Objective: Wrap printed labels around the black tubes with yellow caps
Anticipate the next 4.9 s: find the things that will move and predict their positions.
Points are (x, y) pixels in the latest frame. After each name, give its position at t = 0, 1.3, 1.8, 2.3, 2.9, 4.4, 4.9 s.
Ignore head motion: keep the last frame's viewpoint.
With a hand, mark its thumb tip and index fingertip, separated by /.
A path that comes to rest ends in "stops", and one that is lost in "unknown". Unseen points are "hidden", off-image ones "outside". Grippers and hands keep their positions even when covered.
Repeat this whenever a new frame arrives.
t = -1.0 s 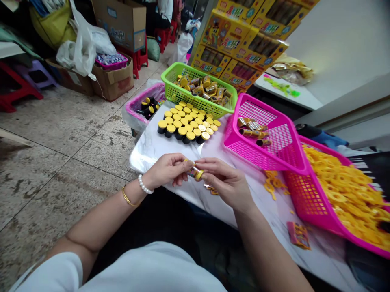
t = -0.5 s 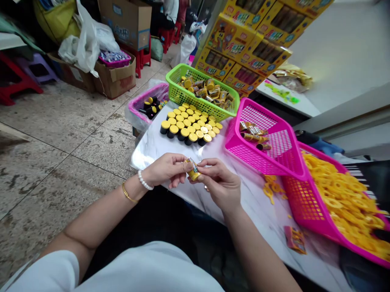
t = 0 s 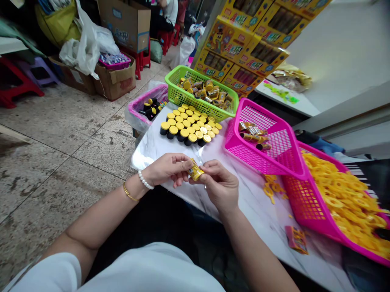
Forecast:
printed yellow label sleeve: hidden (214, 181) (199, 175) (197, 177) (185, 172) (178, 158) (178, 160)
left hand: (198, 161)/(192, 170) (203, 169)/(195, 175) (199, 177)/(193, 179) (189, 173)/(190, 177) (188, 174)/(185, 175) (178, 153)/(177, 155) (178, 155)/(177, 159)
right hand: (200, 175)/(203, 171) (227, 181)/(221, 182) (204, 172)/(202, 183) (206, 172)/(202, 187) (190, 173)/(187, 182) (196, 161)/(200, 152) (195, 160)/(200, 154)

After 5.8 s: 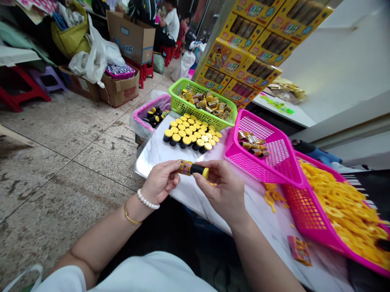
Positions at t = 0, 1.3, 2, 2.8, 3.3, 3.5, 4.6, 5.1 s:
printed yellow label sleeve: (185, 168) (217, 156) (217, 159) hidden hidden hidden hidden hidden
black tube with yellow cap: (198, 170) (220, 158) (218, 160) hidden hidden hidden hidden hidden
printed yellow label sleeve: hidden hidden hidden (217, 184) (218, 168) (220, 162) (209, 148) (206, 143)
left hand: (184, 160)/(182, 167) (223, 153)/(215, 154) (224, 151)/(210, 156) (217, 177)/(215, 175) (215, 165)/(213, 167) (216, 159)/(215, 160) (215, 145)/(207, 149) (205, 140)/(201, 141)
right hand: (194, 174)/(202, 167) (223, 160)/(224, 157) (222, 161)/(218, 153) (261, 174)/(259, 168) (233, 160)/(228, 169) (220, 157)/(216, 165) (212, 144)/(212, 143) (233, 140)/(229, 136)

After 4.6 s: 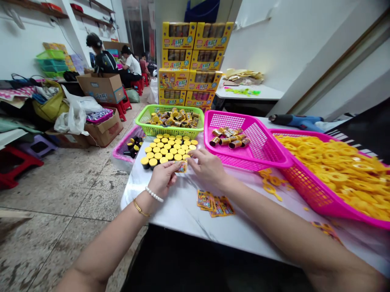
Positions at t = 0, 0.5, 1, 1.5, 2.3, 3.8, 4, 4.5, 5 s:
black tube with yellow cap: (193, 152) (192, 154) (188, 160) (190, 160) (181, 166) hidden hidden hidden hidden
printed yellow label sleeve: hidden hidden hidden hidden hidden (202, 196) (201, 177) (189, 163) (186, 168)
left hand: (185, 162)/(182, 167) (178, 159)/(174, 161) (176, 158)/(173, 160) (175, 157)/(175, 162) (187, 167)/(184, 164) (196, 176)/(188, 180) (190, 167)/(186, 174) (184, 163)/(180, 164) (186, 164)/(183, 170)
right hand: (188, 159)/(189, 157) (197, 153)/(196, 148) (189, 158)/(193, 157) (190, 160)/(197, 156) (190, 169)/(185, 163) (205, 194)/(206, 201) (207, 175)/(206, 179) (188, 157)/(193, 171) (189, 165)/(193, 177)

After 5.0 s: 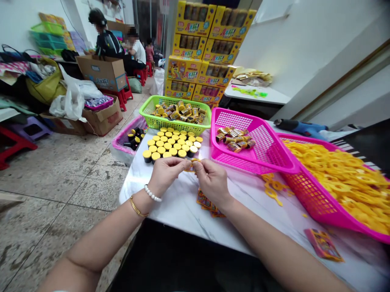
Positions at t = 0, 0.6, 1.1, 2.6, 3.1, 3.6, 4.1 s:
printed yellow label sleeve: (192, 164) (193, 163) (194, 164) (192, 170) (192, 171) (188, 174) (177, 177)
left hand: (193, 160)/(188, 166) (189, 156)/(183, 163) (191, 162)/(189, 161) (187, 172)/(184, 170) (187, 172)/(185, 171) (182, 176)/(182, 175) (176, 172)/(173, 173)
right hand: (195, 161)/(198, 174) (198, 160)/(202, 175) (195, 162)/(201, 178) (193, 170)/(192, 173) (192, 172)/(193, 179) (189, 174)/(191, 184) (184, 158)/(187, 159)

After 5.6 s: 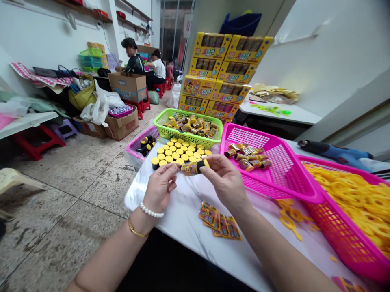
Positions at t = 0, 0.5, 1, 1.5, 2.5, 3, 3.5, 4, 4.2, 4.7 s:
printed yellow label sleeve: (189, 169) (182, 184) (189, 184) (185, 186) (200, 172) hidden hidden hidden hidden hidden
black tube with yellow cap: (199, 167) (189, 184) (193, 185) (188, 187) (202, 174) hidden hidden hidden hidden hidden
printed yellow label sleeve: hidden hidden hidden hidden hidden (203, 212) (190, 179) (189, 183) (191, 182) (189, 184)
left hand: (180, 165)/(177, 165) (195, 191)/(191, 183) (193, 185)/(188, 183) (188, 175)/(188, 181) (188, 170)/(193, 185) (196, 190)/(189, 193) (192, 182)/(185, 181) (191, 181)/(189, 178) (190, 176)/(189, 182) (194, 185)/(185, 188)
right hand: (200, 167)/(206, 162) (189, 190)/(188, 181) (196, 189)/(193, 182) (191, 188)/(187, 179) (209, 175)/(210, 170) (204, 213)/(208, 213) (191, 179)/(194, 179) (189, 183)/(192, 189) (191, 183)/(192, 184) (189, 184)/(190, 181)

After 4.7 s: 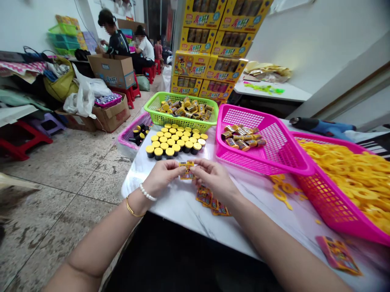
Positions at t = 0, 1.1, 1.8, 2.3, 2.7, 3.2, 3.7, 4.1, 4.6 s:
printed yellow label sleeve: (186, 170) (186, 168) (182, 161) (181, 163) (182, 163) (185, 163) (182, 167) (183, 168) (189, 173)
black tube with yellow cap: hidden (196, 146) (195, 160) (194, 164) (194, 164) (197, 164) (189, 168) (187, 169) (191, 173)
left hand: (192, 169)/(182, 174) (188, 166)/(185, 166) (179, 160)/(179, 159) (179, 160)/(180, 161) (178, 158)/(178, 161) (183, 159)/(176, 160) (191, 169)/(186, 167) (192, 170)/(187, 165) (190, 165)/(189, 171)
right hand: (187, 169)/(187, 166) (192, 149)/(198, 147) (198, 157)/(200, 157) (195, 161)/(201, 161) (192, 166)/(201, 162) (194, 170)/(202, 161) (191, 172)/(191, 163) (191, 172)/(192, 166) (195, 172)/(192, 167)

